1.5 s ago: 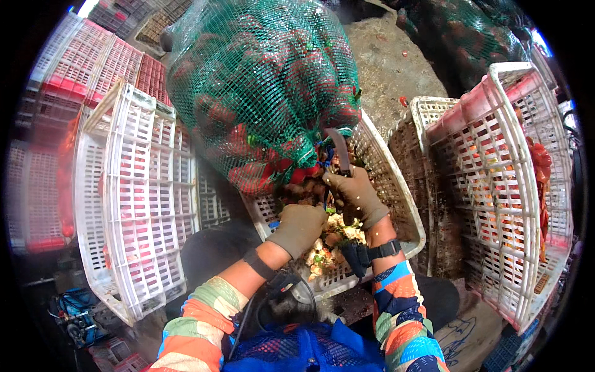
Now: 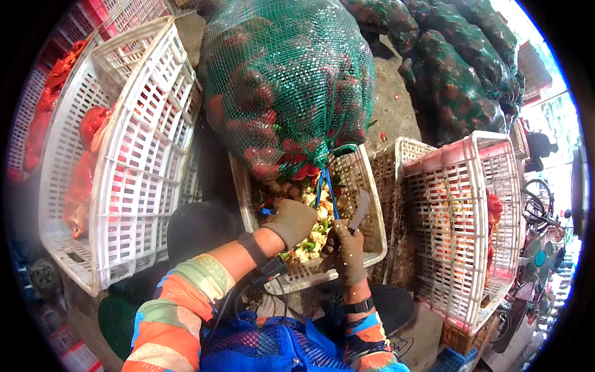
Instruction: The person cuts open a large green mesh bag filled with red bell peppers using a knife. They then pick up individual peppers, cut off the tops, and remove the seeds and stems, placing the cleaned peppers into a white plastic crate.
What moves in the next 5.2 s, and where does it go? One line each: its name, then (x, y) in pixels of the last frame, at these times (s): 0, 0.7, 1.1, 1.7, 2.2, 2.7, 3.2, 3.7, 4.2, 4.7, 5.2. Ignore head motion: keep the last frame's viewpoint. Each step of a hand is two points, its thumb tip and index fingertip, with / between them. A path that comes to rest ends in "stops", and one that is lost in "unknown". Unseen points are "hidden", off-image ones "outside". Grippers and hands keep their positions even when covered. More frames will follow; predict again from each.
curved knife with yellow handle: (358, 216) (335, 240) (339, 214) (332, 208) (308, 227) (300, 227) (297, 237) (284, 261) (341, 199) (305, 173) (347, 171)
blue plastic string: (325, 189) (310, 193) (308, 196) (309, 190) (304, 189) (305, 188) (308, 187) (305, 183) (313, 192) (298, 183) (307, 199)
left hand: (305, 221)/(302, 222) (302, 202)/(302, 210) (309, 218)/(313, 219) (301, 203)/(305, 206) (296, 206)/(297, 207) (298, 209)/(300, 212) (300, 207)/(299, 214) (288, 177)/(279, 188) (308, 217)/(301, 222) (306, 227)/(294, 228) (306, 225)/(297, 226)
right hand: (338, 220)/(336, 230) (318, 248)/(317, 254) (320, 217)/(319, 218) (317, 217)/(317, 222) (306, 250)/(305, 244) (297, 235)/(305, 235) (289, 257)/(301, 253) (287, 274)/(289, 269) (329, 212)/(330, 205) (300, 192)/(303, 177) (323, 186)/(321, 180)

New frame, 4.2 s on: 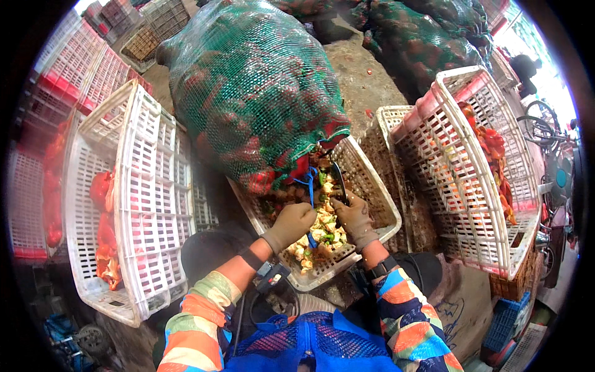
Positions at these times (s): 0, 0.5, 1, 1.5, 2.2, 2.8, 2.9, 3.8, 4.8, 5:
curved knife with yellow handle: (340, 186) (299, 173) (332, 159) (447, 212) (335, 197) (385, 199) (389, 191) (405, 274) hidden hidden
blue plastic string: (311, 188) (297, 186) (306, 198) (349, 196) (315, 191) (334, 178) (345, 178) (360, 214) (438, 199) (430, 226)
left hand: (313, 212)/(309, 219) (315, 222)/(305, 226) (315, 220)/(309, 224) (316, 215)/(307, 218) (337, 227)/(331, 235) (364, 237)/(359, 240) (362, 234)/(356, 236) (381, 307)/(376, 300) (505, 261)/(502, 257) (505, 322)/(503, 304)
right hand: (332, 202)/(332, 195) (300, 192)/(299, 177) (314, 179)/(312, 175) (420, 221)/(413, 216) (327, 217)/(325, 208) (357, 226)/(351, 202) (360, 218)/(356, 190) (375, 282)/(372, 277) (487, 261)/(482, 271) (458, 302)/(453, 307)

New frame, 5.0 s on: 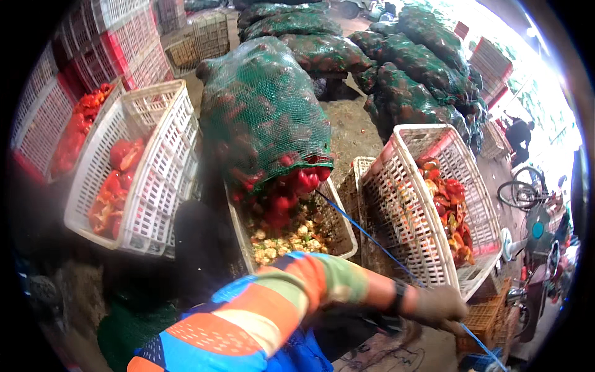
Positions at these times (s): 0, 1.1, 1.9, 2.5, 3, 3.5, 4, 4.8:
curved knife with yellow handle: hidden hidden outside (388, 255) (307, 247) (310, 269) (326, 246) (405, 214)
blue plastic string: (381, 249) (312, 279) (359, 351) stops
large red bell pepper: hidden (276, 224) (276, 224) (269, 218) (273, 220) (308, 228) (285, 221) (397, 212)
left hand: (454, 335)/(451, 318) (476, 263)/(482, 252) (299, 183)/(310, 191) (265, 212)/(259, 212) (282, 215)/(271, 210) (293, 264)/(302, 202) (270, 237)/(284, 203) (401, 219)/(407, 190)
right hand: (397, 305)/(393, 311) (427, 353)/(427, 345) (454, 366)/(453, 360) (410, 241)/(400, 231) (300, 245)/(296, 243) (328, 230)/(310, 222) (305, 257)/(311, 254) (419, 230)/(421, 230)

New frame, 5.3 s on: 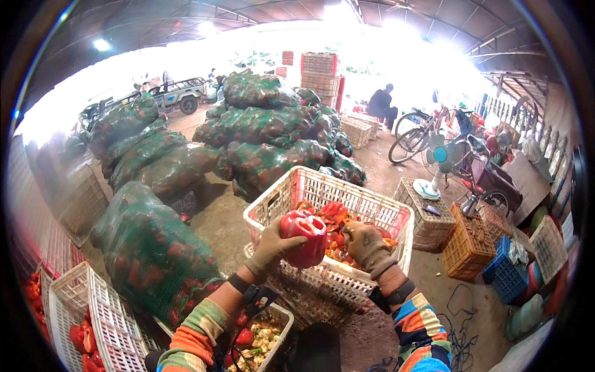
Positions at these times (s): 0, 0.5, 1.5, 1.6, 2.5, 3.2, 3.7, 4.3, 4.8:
curved knife with yellow handle: hidden hidden (225, 309) (225, 315) hidden (249, 328) (222, 314) (113, 297) (272, 320)
large red bell pepper: (303, 239) (311, 237) (219, 320) (223, 326) (222, 320) (227, 315) (233, 330) (77, 321) (78, 329)
left hand: (307, 240)/(300, 214) (306, 236)/(306, 212) (189, 324)/(195, 317) (191, 325)/(197, 325) (180, 318)/(194, 312) (187, 315)/(199, 312) (197, 330)/(205, 322) (57, 324)/(51, 320) (250, 334)/(239, 332)
right hand: (351, 233)/(350, 231) (368, 238)/(371, 238) (210, 331)/(212, 314) (214, 335)/(214, 322) (215, 349)/(205, 330) (229, 355)/(236, 340) (231, 341)/(219, 326) (106, 326)/(109, 312) (264, 315)/(262, 318)

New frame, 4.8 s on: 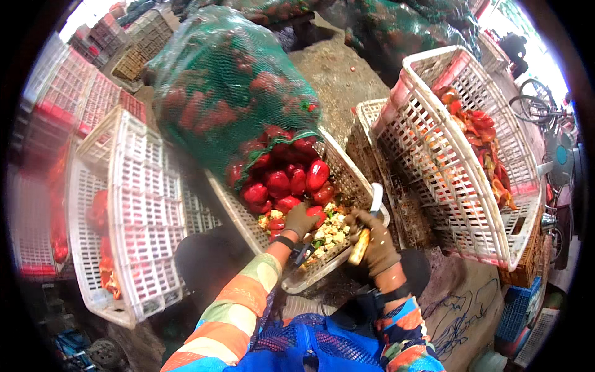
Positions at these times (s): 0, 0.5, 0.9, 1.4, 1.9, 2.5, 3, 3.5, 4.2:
curved knife with yellow handle: (369, 220) (352, 195) (346, 209) (327, 265) (361, 227) (373, 199) hidden hidden hidden
large red bell pepper: (95, 205) (96, 215) (97, 223) (97, 223) (97, 223) (97, 223) (97, 223) (97, 223) hidden
red bell pepper: (315, 217) (317, 219) (313, 185) (274, 161) (326, 195) (316, 196) (322, 186) (298, 180) (102, 213)
left hand: (318, 216)/(304, 207) (324, 224)/(324, 205) (302, 208)/(294, 184) (225, 193)/(236, 192) (313, 229)/(309, 209) (284, 201)/(309, 203) (290, 185)/(304, 193) (247, 191)/(264, 192) (180, 186)/(190, 173)
right hand: (362, 210)/(355, 212) (336, 211)/(340, 202) (324, 234)/(330, 215) (322, 277)/(328, 265) (318, 244)/(335, 216) (348, 218)/(338, 215) (296, 245)/(303, 220) (303, 248)/(306, 227) (314, 229)/(320, 218)

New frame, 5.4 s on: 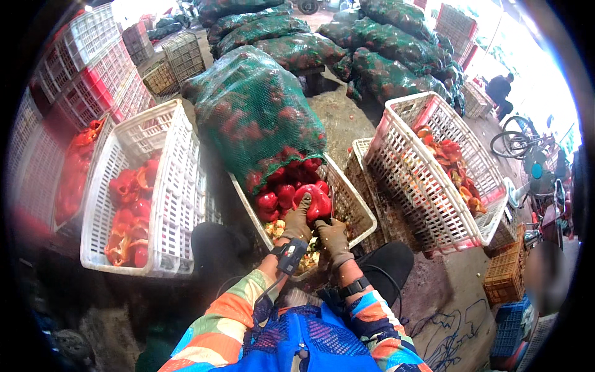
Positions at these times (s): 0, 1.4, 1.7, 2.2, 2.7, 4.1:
curved knife with yellow handle: hidden (344, 231) (365, 210) (360, 198) (332, 208) (359, 214)
red bell pepper: hidden (321, 197) (337, 209) (328, 188) (308, 198) (329, 218)
left hand: (306, 194)/(306, 196) (326, 204)/(314, 196) (334, 210)/(334, 199) (318, 188)/(321, 173) (302, 193)/(304, 181) (311, 201)/(326, 198)
right hand: (317, 221)/(317, 225) (330, 233)/(327, 236) (348, 212)/(351, 210) (339, 203)/(331, 200) (323, 228)/(319, 236) (347, 216)/(337, 217)

